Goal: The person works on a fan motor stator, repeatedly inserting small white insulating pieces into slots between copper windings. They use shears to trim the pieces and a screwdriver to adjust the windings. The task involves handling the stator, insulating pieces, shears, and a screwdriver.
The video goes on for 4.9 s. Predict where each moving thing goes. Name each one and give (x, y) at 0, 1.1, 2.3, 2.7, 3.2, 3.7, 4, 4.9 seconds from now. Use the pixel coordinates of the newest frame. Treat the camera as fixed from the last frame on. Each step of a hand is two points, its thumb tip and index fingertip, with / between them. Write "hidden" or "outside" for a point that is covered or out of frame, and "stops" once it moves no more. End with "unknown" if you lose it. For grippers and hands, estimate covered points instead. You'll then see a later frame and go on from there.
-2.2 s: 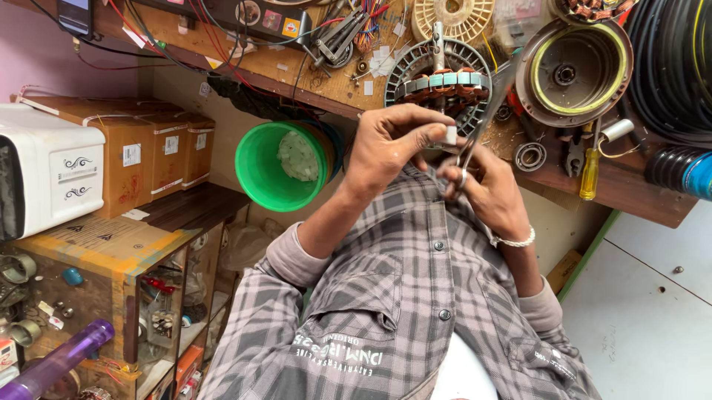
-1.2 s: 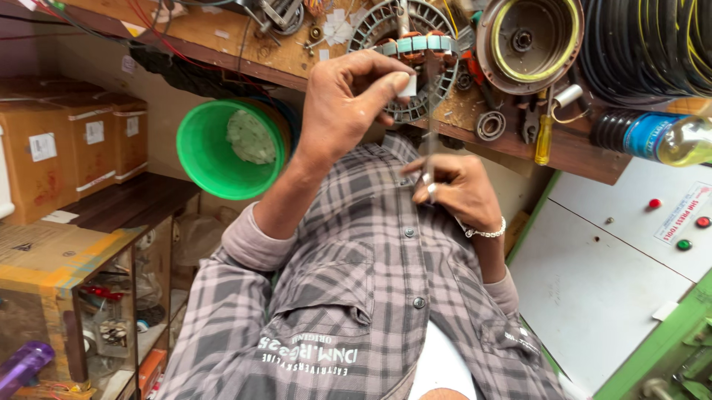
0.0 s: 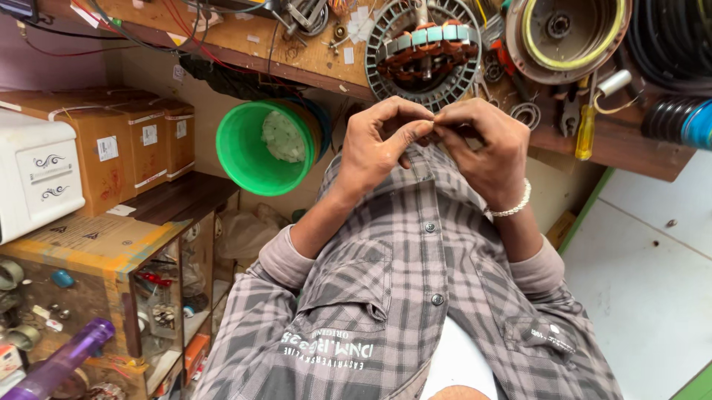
fan motor stator with copper windings and shaft: (426, 40) (426, 40) (426, 40) (426, 40) (426, 40) (448, 49) (441, 51) (447, 56)
small white insulating piece: (433, 120) (443, 119) (440, 131) (449, 124) (471, 119) (466, 57) (457, 57) (450, 58)
left hand: (425, 123)/(428, 118) (444, 123)/(442, 108) (437, 133)/(434, 126) (441, 128)/(444, 117) (461, 140)/(467, 125) (447, 80)/(456, 19) (446, 76)/(456, 14) (448, 63)/(453, 29)
right hand: (436, 126)/(443, 116) (452, 125)/(456, 114) (449, 131)/(454, 121) (449, 128)/(461, 117) (472, 128)/(478, 126) (477, 54)/(481, 53) (464, 58)/(472, 55) (456, 60)/(456, 54)

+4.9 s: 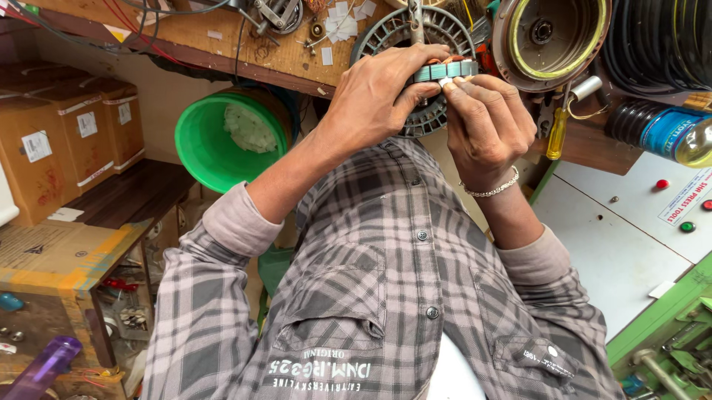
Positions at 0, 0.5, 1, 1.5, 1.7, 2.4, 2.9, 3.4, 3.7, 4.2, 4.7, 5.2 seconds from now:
fan motor stator with copper windings and shaft: (436, 72) (438, 69) (433, 96) (411, 97) (413, 93) (415, 90) (448, 55) (412, 63) stops
long metal shears: (480, 95) (480, 95) (480, 95) (480, 95) (480, 95) (480, 95) (480, 95) (463, 110) (453, 124) (447, 135) (497, 112) (510, 120)
small white insulating piece: (445, 82) (445, 84) (445, 111) hidden hidden hidden hidden hidden hidden hidden hidden hidden
left hand: (440, 85)/(447, 48) (438, 87)/(443, 54) (438, 126)/(435, 69) (435, 116)/(408, 87) (436, 111)/(409, 84) (441, 116)/(410, 91) (441, 78)/(442, 45) (306, 45)/(295, 33) (340, 68)/(317, 41) (343, 65)/(327, 26) (306, 82)/(316, 69) (312, 93)/(318, 85)
right hand: (450, 84)/(452, 81) (456, 89)/(453, 82) (437, 111)/(463, 66) (425, 121)/(443, 73) (425, 117)/(442, 71) (424, 113)/(441, 75) (482, 112)/(480, 98) (457, 117)/(474, 102) (452, 132)/(471, 107) (444, 145)/(468, 116) (470, 148)/(481, 128) (482, 147)/(493, 129)

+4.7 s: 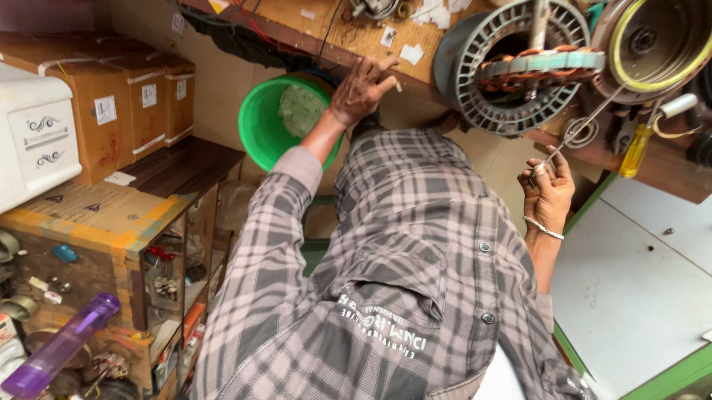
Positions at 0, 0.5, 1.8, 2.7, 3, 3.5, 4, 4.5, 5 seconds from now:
long metal shears: (574, 132) (592, 141) (508, 144) (516, 142) (559, 136) (583, 142) (525, 158) (517, 152) (520, 157)
small white insulating piece: (397, 86) (401, 92) (520, 93) (515, 74) (512, 88) (514, 112) (508, 122) (532, 117) (535, 117)
left hand: (386, 83)/(400, 72) (391, 94)/(400, 88) (512, 90)/(518, 84) (505, 68)/(507, 61) (505, 84)/(507, 56) (508, 110)/(517, 88) (499, 120)/(506, 109) (525, 114)/(527, 107) (530, 109)/(533, 103)
right hand: (538, 165)/(551, 147) (556, 165)/(569, 148) (475, 225)/(465, 164) (479, 205)/(476, 174) (495, 202)/(494, 148) (514, 196)/(519, 137) (488, 213)/(486, 154) (482, 225)/(471, 170) (484, 228)/(471, 171)

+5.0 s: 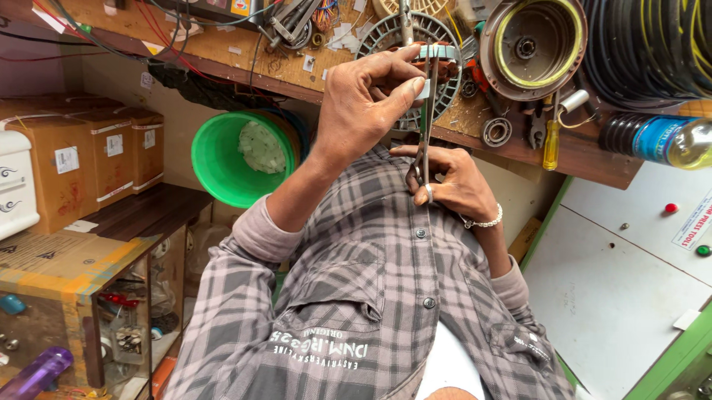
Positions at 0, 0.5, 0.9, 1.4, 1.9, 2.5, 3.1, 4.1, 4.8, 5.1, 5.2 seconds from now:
long metal shears: (426, 131) (476, 93) (452, 113) (474, 83) stops
small white insulating piece: (423, 89) (391, 50) (380, 95) (419, 121) (430, 132) (440, 116) (461, 122) (458, 127) (464, 123) (443, 133) (450, 135)
left hand: (416, 82)/(420, 77) (384, 52)/(396, 35) (375, 97)/(375, 69) (407, 123)/(413, 117) (422, 134)/(426, 132) (435, 128)/(436, 116) (454, 128)/(460, 123) (451, 126)/(453, 125) (461, 133)/(455, 124) (446, 147)/(448, 128) (447, 149)/(454, 128)
right hand: (406, 202)/(393, 154) (434, 144)/(436, 131) (453, 108)/(460, 98) (417, 126)/(423, 103) (434, 139)/(439, 131) (443, 118)/(444, 115) (466, 127)/(471, 119) (463, 141)/(474, 126) (463, 124)/(467, 116) (441, 134)/(446, 125) (449, 137)/(453, 131)

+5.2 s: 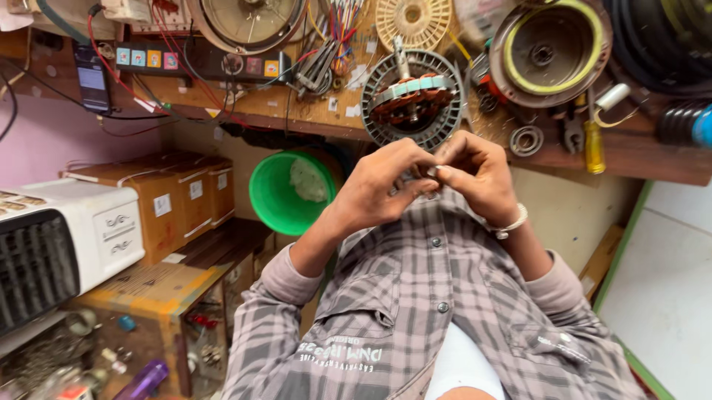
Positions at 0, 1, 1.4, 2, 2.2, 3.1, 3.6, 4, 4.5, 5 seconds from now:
fan motor stator with copper windings and shaft: (411, 90) (418, 91) (417, 96) (420, 96) (423, 94) (423, 104) (414, 105) (412, 107) (414, 111) (415, 117)
small white insulating piece: (437, 169) (431, 95) (420, 96) (410, 98) (412, 96) (418, 107) (410, 108) (408, 110) hidden hidden
left hand: (432, 183)/(432, 164) (417, 116)/(413, 67) (407, 104)/(407, 79) (407, 102)/(407, 76) (408, 101)/(408, 75) (416, 115)/(394, 79) (413, 115)/(391, 81) (411, 114)/(390, 86) (415, 120)/(398, 95) (414, 123)/(400, 99)
right hand: (441, 169)/(445, 163) (439, 93)/(441, 93) (428, 97)/(431, 93) (416, 100)/(414, 96) (416, 100)/(413, 97) (414, 115)/(427, 80) (407, 113)/(418, 83) (404, 113)/(414, 85) (413, 118)/(421, 93) (417, 119)/(421, 101)

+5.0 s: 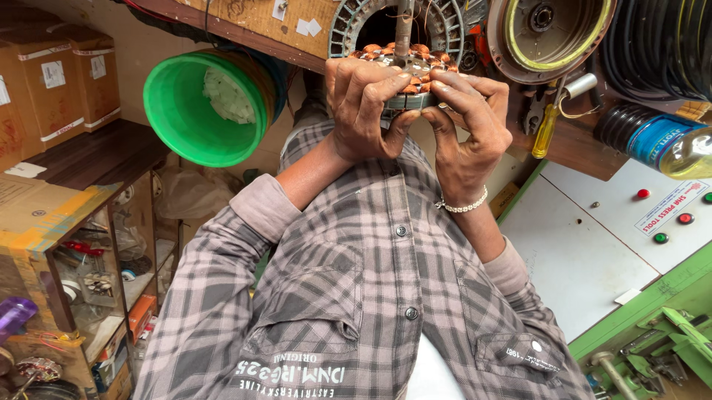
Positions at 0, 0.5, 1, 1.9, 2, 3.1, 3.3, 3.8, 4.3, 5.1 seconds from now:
fan motor stator with copper windings and shaft: (402, 84) (403, 81) (421, 82) (426, 88) (427, 88) (449, 59) (447, 53) (446, 50) (446, 51) (453, 84)
left hand: (419, 114)/(406, 74) (423, 114)/(410, 76) (432, 117)/(423, 81) (426, 131)/(424, 74) (428, 127)/(419, 64) (445, 87)/(457, 37) (454, 75)/(463, 29) (450, 75)/(453, 33) (451, 72)/(458, 35) (439, 107)/(470, 38)
right hand: (419, 105)/(433, 84) (423, 110)/(436, 85) (430, 97)/(461, 58) (440, 101)/(459, 67) (441, 100)/(460, 66) (448, 74)/(476, 36) (444, 70)/(476, 33) (446, 71)/(478, 33) (445, 69)/(478, 33) (455, 122)/(447, 117)

